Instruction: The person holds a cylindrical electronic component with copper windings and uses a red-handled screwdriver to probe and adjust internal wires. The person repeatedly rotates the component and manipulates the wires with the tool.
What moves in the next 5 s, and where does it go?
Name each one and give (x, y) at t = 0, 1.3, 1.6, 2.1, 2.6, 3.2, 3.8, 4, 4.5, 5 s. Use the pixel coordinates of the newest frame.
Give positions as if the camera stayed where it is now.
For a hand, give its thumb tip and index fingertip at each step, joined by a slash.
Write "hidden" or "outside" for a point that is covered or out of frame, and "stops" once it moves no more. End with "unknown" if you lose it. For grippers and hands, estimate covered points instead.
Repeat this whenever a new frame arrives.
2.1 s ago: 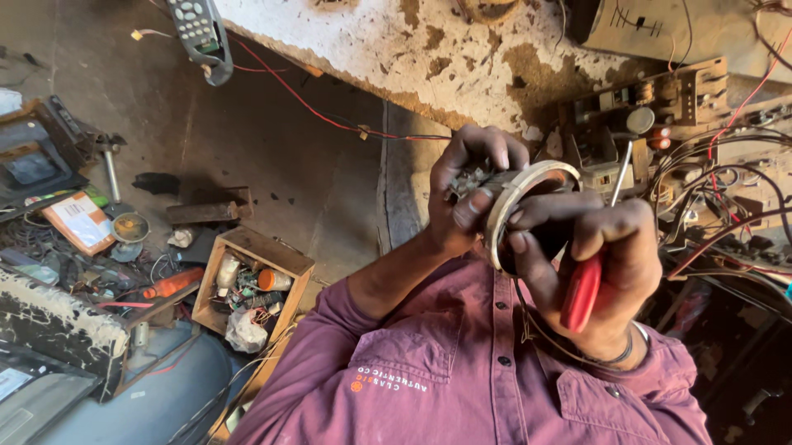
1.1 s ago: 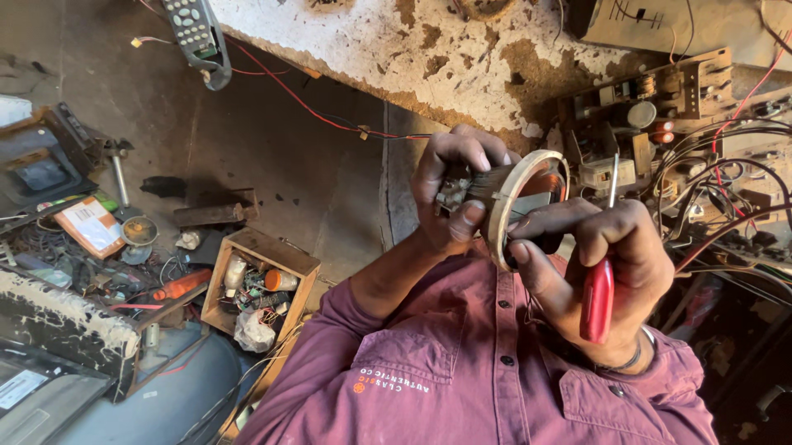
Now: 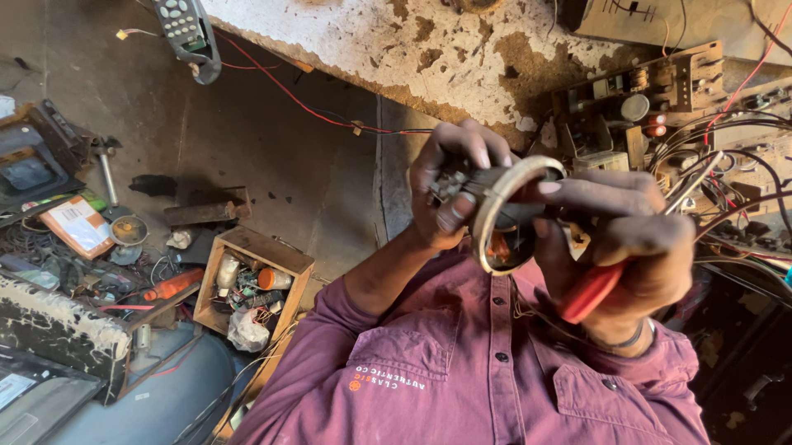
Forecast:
cylindrical component with copper windings: (505, 210) (503, 223) (480, 211) (488, 223) (487, 221) (483, 227) (489, 229) (492, 224) (492, 227) (500, 217)
red-handled screwdriver: (624, 253) (624, 294) (643, 326) (600, 255) (601, 261) (603, 277) (589, 281) (611, 272) (598, 264) (617, 255)
left hand: (465, 203)/(482, 158) (452, 178)/(497, 160) (423, 162)/(478, 151) (435, 175)/(479, 161) (436, 174)/(475, 154) (442, 184)/(476, 169) (448, 183)/(486, 167) (438, 178)/(481, 161) (439, 179)/(482, 164) (445, 163)/(493, 157)
right hand: (540, 206)/(607, 230) (536, 266)/(601, 284) (588, 292)/(625, 292) (557, 230)/(582, 224) (554, 238)/(578, 230) (553, 248)/(572, 241) (547, 244)/(564, 244) (565, 239)/(589, 240) (554, 235)/(575, 233) (565, 241)/(591, 233)

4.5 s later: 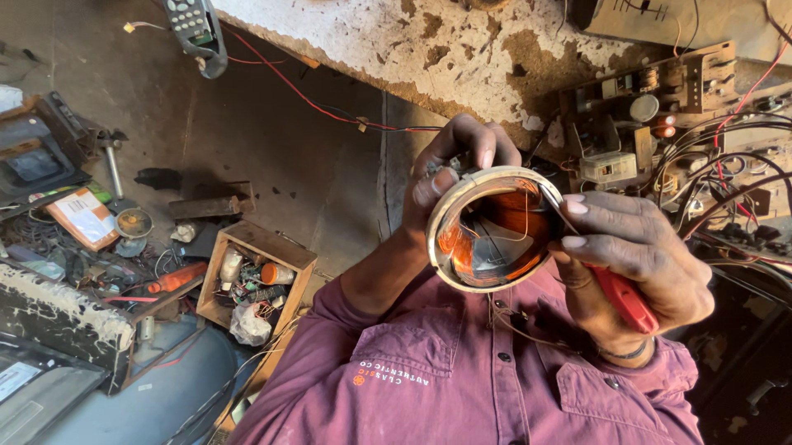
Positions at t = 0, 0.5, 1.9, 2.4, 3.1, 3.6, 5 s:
cylindrical component with copper windings: (494, 227) (502, 218) (492, 181) (490, 175) (475, 190) (473, 197) (479, 192)
red-handled screwdriver: (599, 266) (618, 257) (566, 317) (575, 306) (588, 280) (560, 297) (559, 296)
left hand: (442, 179)/(484, 165) (448, 163)/(496, 158) (428, 148)/(464, 133) (425, 151)/(452, 130) (416, 189)/(432, 143) (407, 194)/(432, 143) (423, 177)/(444, 137)
right hand: (555, 236)/(576, 234) (566, 242)/(592, 235) (520, 294)/(541, 288) (529, 289)/(556, 288) (543, 281)/(556, 269) (523, 305)/(529, 289) (517, 302)/(523, 291)

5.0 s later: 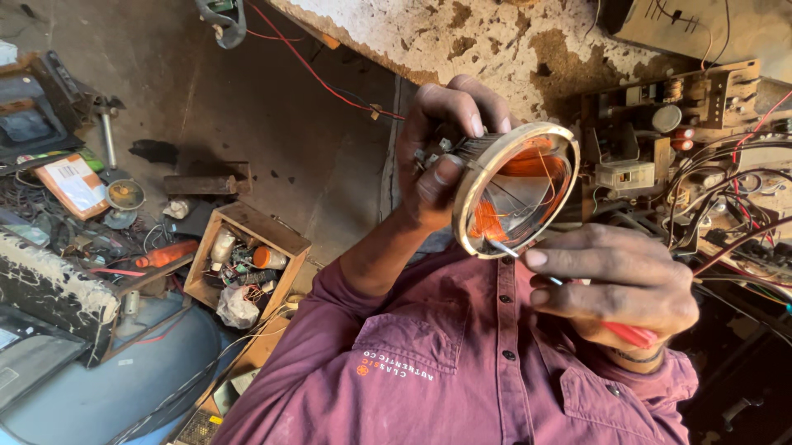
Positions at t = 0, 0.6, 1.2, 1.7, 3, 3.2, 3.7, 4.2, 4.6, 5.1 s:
cylindrical component with copper windings: (507, 187) (507, 183) (508, 188) (529, 193) (538, 204) (537, 200) (536, 207) (535, 206) (542, 195) (539, 198)
red-handled screwdriver: (578, 299) (578, 295) (575, 284) (599, 310) (628, 250) (627, 241) (620, 248) (623, 243) (624, 224) (613, 222)
left hand: (452, 166)/(474, 127) (450, 164)/(475, 123) (448, 160)/(476, 124) (472, 162)/(498, 133) (505, 168)/(525, 147) (505, 168)/(524, 143) (503, 175)/(521, 152) (503, 172)/(522, 150) (504, 176)/(525, 137) (509, 171)/(531, 136)
right hand: (533, 302)/(541, 291) (534, 298)/(544, 284) (537, 285)/(548, 276) (561, 292)/(572, 289) (585, 258)/(596, 248) (596, 255)/(606, 243) (583, 260)/(590, 252) (594, 253)/(602, 244) (591, 232)/(597, 223) (585, 230)/(591, 218)

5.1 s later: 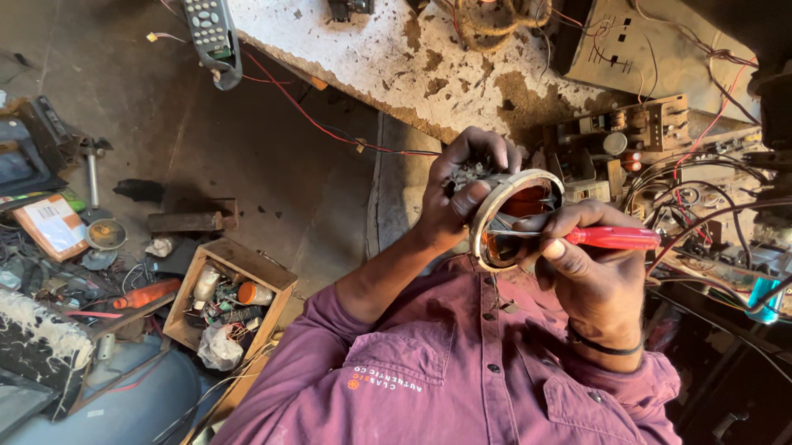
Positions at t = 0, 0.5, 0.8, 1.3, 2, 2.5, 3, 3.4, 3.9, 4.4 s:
cylindrical component with copper windings: (510, 215) (512, 211) (512, 215) (509, 204) (508, 198) (507, 201) (506, 206) (511, 208) (512, 202) (527, 207)
red-handled screwdriver: (577, 236) (580, 230) (579, 234) (640, 270) (564, 273) (555, 270) (555, 265) (549, 269) (557, 271) (538, 273)
left hand: (482, 192)/(500, 162) (485, 190)/(503, 160) (489, 179)/(502, 167) (487, 173)/(492, 157) (489, 177)/(487, 155) (489, 180)/(485, 159) (494, 192)/(488, 168) (487, 178)/(494, 164) (493, 176)/(495, 160) (502, 182)/(511, 171)
right hand: (553, 244)/(558, 234) (559, 236)/(564, 226) (553, 243)/(557, 237) (593, 259)/(581, 253) (509, 240)/(527, 220) (512, 248)/(524, 230) (523, 254)/(526, 231) (506, 243)/(520, 227) (512, 240)/(524, 226) (516, 235)/(525, 223)

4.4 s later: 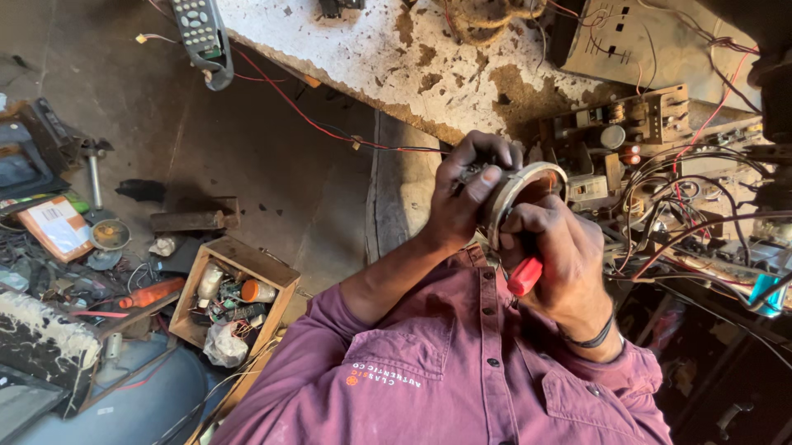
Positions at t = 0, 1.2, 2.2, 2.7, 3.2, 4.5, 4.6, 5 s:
cylindrical component with copper windings: (519, 199) (485, 196) (497, 191) (486, 185) (499, 206) (500, 208) (500, 204) (497, 185)
red-handled screwdriver: (531, 266) (597, 307) (543, 276) (523, 278) (579, 260) (606, 291) (573, 335) (533, 283)
left hand: (492, 174)/(501, 162) (450, 137)/(480, 146) (458, 161)/(469, 152) (444, 171)/(449, 148) (458, 188)/(467, 164) (453, 169)/(473, 159) (451, 166)/(469, 160) (445, 153)/(461, 141)
right hand: (508, 228)/(516, 216) (569, 290)/(568, 264) (523, 269)/(520, 244) (500, 267)/(503, 241) (529, 270)/(558, 245) (581, 314)/(566, 269) (546, 325)/(523, 286) (502, 268)/(513, 253)

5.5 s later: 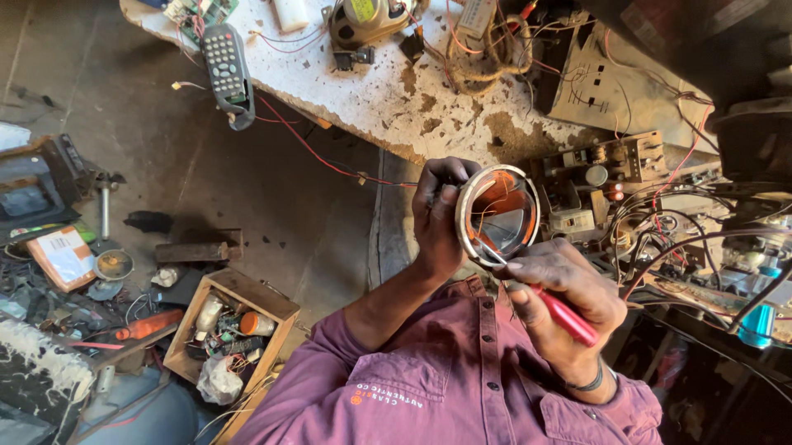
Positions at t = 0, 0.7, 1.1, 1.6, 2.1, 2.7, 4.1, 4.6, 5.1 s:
cylindrical component with copper windings: (497, 215) (489, 205) (489, 197) (522, 189) (505, 194) (499, 188) (504, 202) (505, 206) (509, 222)
red-handled screwdriver: (540, 295) (528, 308) (527, 291) (563, 278) (561, 277) (560, 282) (575, 307) (594, 288) (585, 284)
left hand: (449, 187)/(462, 178) (444, 193)/(449, 177) (458, 225)/(439, 181) (475, 215)/(463, 179) (517, 249)/(485, 143) (522, 237)/(457, 142) (519, 227)/(468, 166) (520, 234)/(474, 178) (520, 248)/(483, 214)
right hand: (507, 281)/(515, 263) (506, 279)/(513, 267) (501, 275)/(512, 256) (542, 266)/(545, 246) (537, 266)/(542, 245) (538, 273)/(537, 255) (551, 294)/(546, 279) (576, 272)/(569, 262) (551, 266)/(587, 252)

